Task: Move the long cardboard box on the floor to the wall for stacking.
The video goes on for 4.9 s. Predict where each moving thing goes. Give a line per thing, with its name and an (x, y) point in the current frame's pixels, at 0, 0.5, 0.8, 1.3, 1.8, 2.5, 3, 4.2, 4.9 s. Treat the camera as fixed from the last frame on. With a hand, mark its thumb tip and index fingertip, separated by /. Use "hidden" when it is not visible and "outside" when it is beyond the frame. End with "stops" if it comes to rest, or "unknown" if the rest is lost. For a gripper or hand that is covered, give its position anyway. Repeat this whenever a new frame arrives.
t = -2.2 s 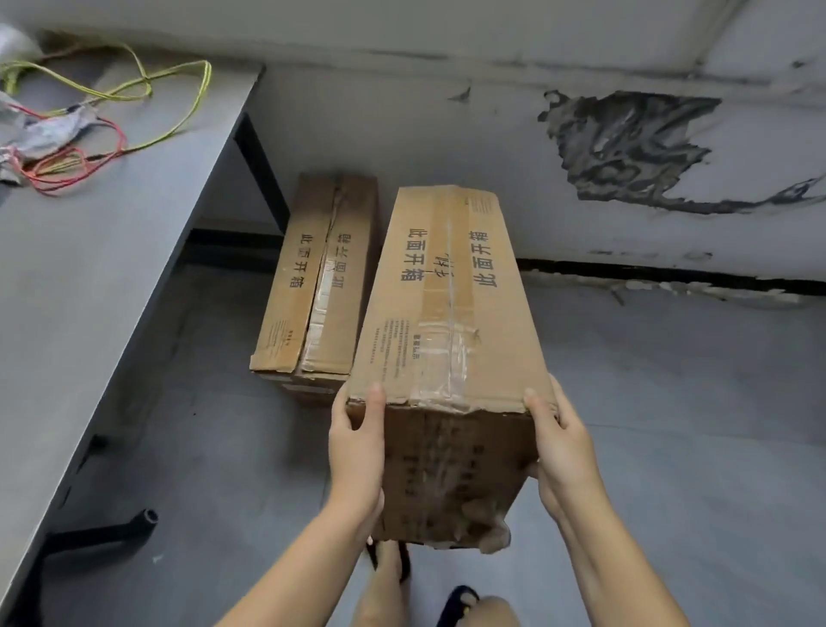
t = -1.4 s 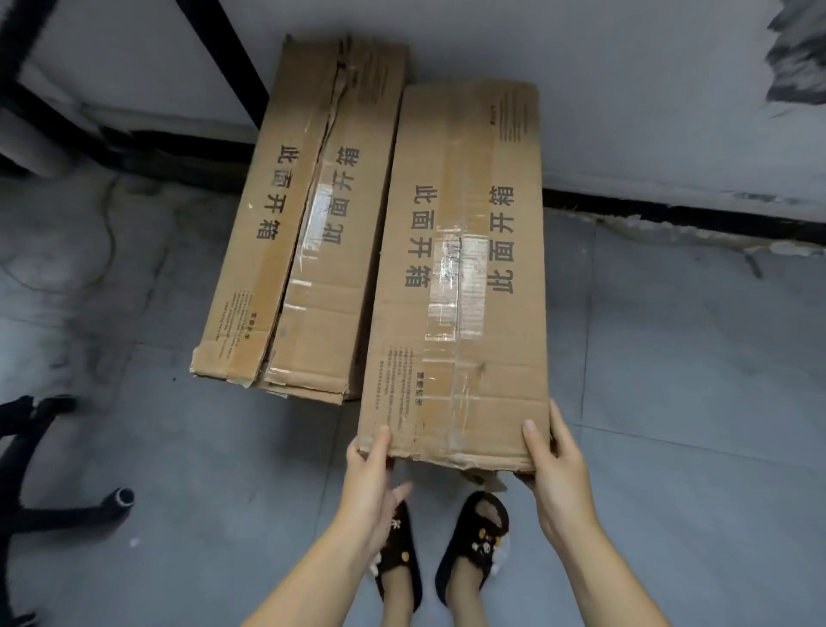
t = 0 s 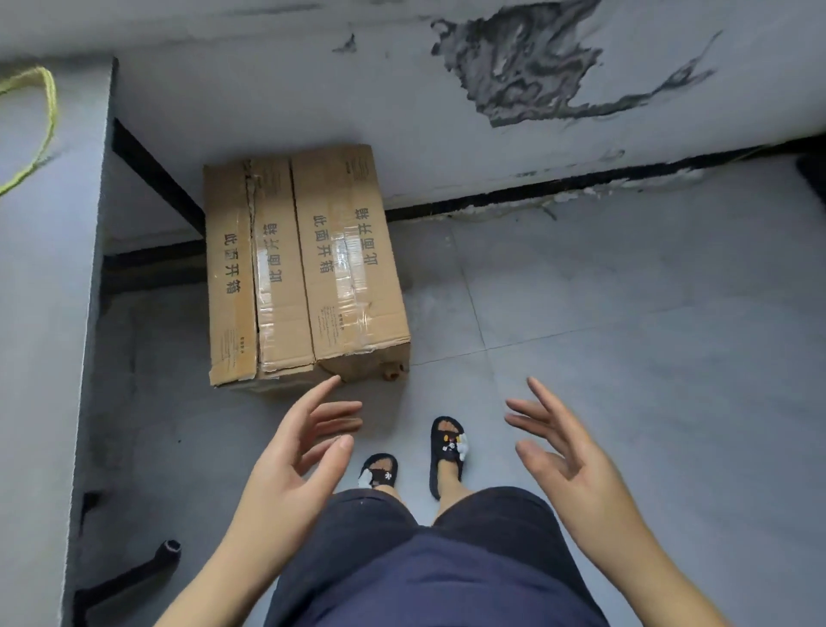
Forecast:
left hand: (353, 447)/(346, 381) outside/(473, 552) outside unknown
right hand: (515, 439)/(528, 380) outside outside unknown

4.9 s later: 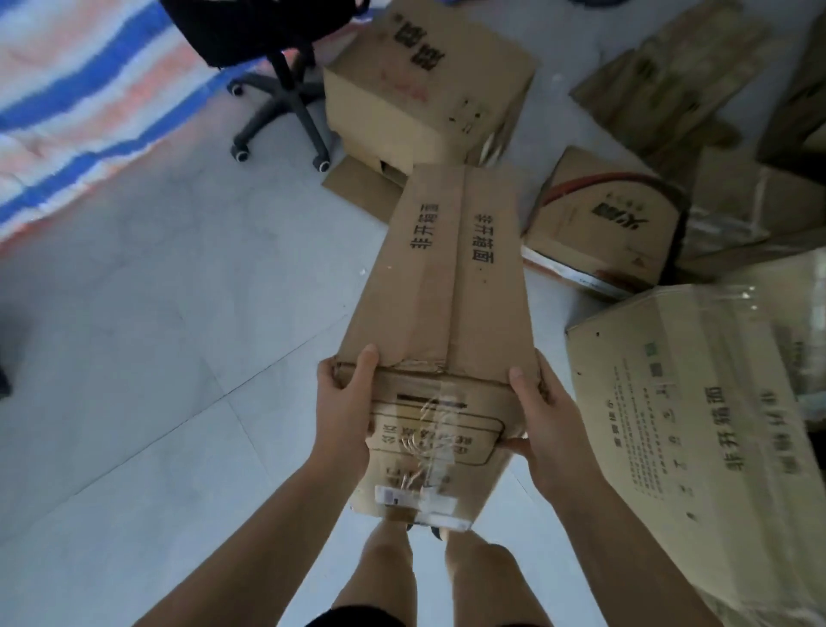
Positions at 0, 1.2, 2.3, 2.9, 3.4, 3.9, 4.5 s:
long cardboard box with brown tape and white labels: (445, 310) outside outside outside outside outside outside

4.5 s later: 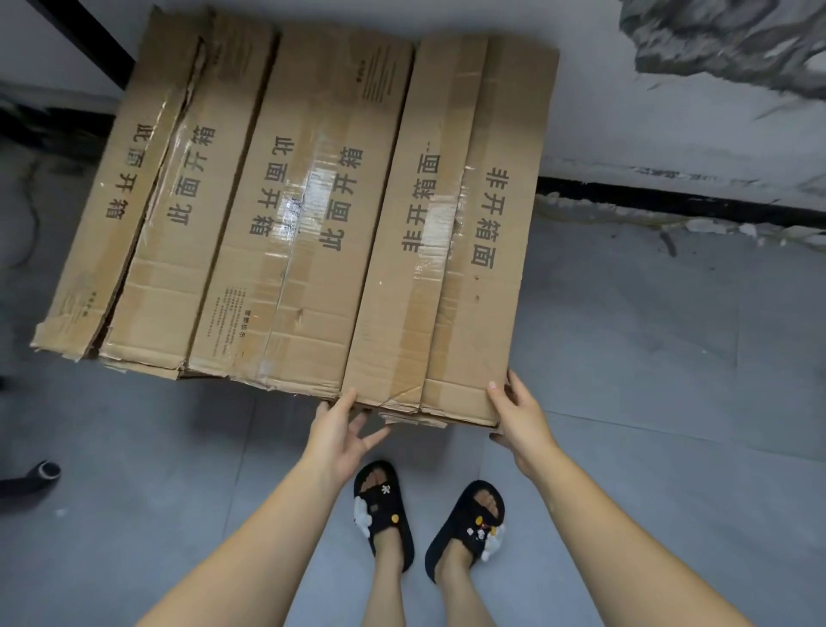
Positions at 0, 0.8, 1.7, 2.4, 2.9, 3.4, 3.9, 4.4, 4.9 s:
long cardboard box with brown tape and white labels: (452, 230) (444, 270) stops

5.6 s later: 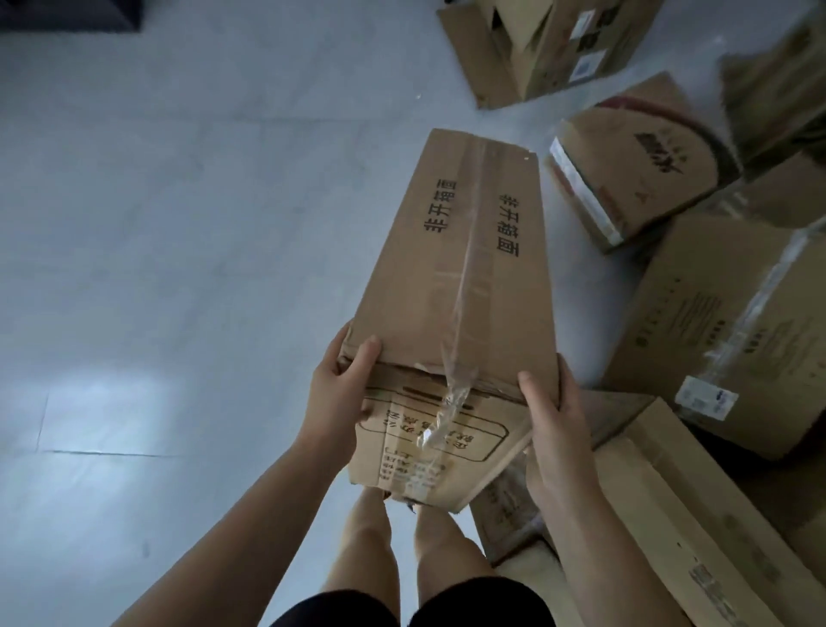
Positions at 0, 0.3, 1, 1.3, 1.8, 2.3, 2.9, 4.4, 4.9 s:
long cardboard box with loose clear tape: (458, 297) (272, 287) outside outside outside outside outside outside outside
left hand: (374, 336)/(371, 315) (74, 426)/(81, 398) outside outside outside outside outside outside outside
right hand: (517, 371)/(533, 340) (262, 371)/(268, 317) outside outside outside outside outside outside outside

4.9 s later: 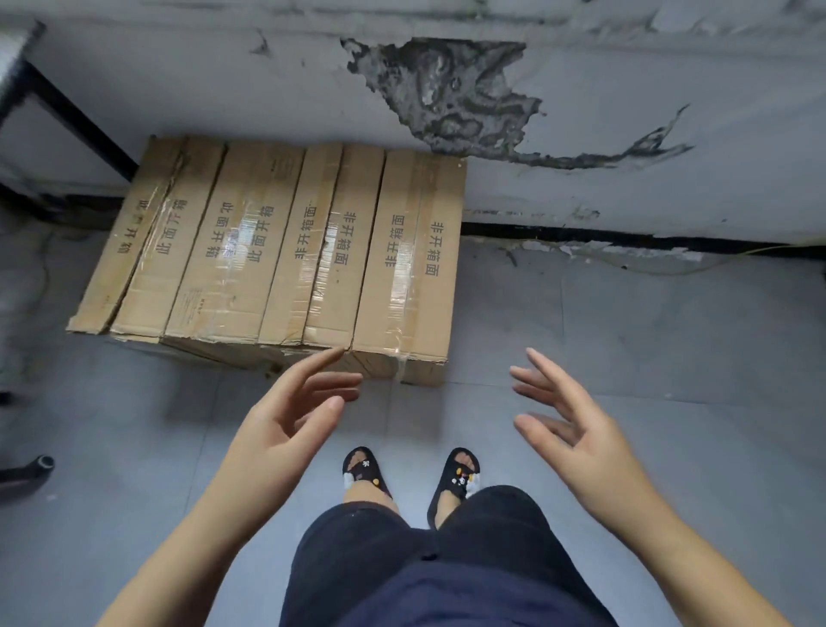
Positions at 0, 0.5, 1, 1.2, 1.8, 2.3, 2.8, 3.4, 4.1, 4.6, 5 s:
left hand: (342, 405)/(352, 350) (347, 494)/(387, 435) outside outside unknown
right hand: (512, 418)/(522, 350) (493, 591)/(557, 540) outside outside unknown

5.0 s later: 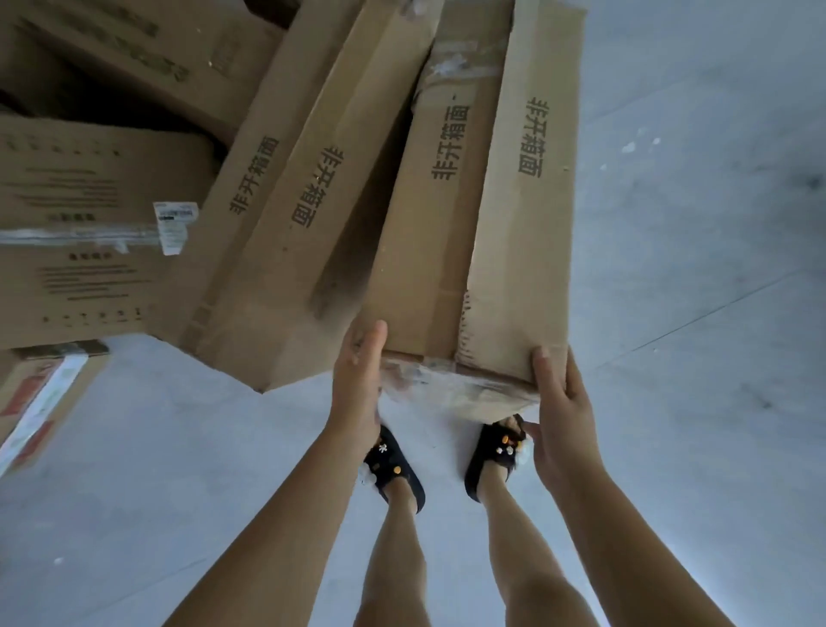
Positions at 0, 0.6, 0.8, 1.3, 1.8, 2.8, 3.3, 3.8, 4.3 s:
long cardboard box with raised flap: (480, 207) (550, 300) (609, 269) outside hidden hidden hidden hidden outside
left hand: (381, 324)/(378, 316) (457, 594)/(416, 522) unknown

